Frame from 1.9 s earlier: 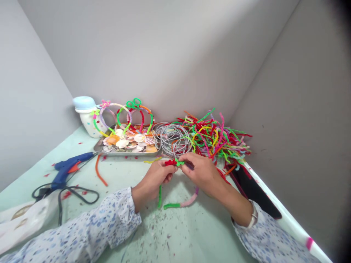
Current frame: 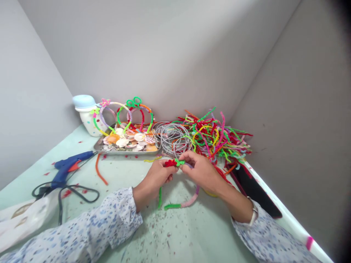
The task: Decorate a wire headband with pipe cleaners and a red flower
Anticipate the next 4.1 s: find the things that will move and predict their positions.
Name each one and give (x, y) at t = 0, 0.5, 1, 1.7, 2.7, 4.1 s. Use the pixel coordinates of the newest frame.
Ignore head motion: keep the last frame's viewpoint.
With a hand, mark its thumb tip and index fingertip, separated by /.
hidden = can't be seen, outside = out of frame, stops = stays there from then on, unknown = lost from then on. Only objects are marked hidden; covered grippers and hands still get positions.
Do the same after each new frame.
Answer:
right hand: (184, 167)/(179, 162) (183, 168)/(179, 160) (184, 169)/(179, 162) (183, 166)/(178, 157) (183, 166)/(177, 154) (188, 163)/(185, 152)

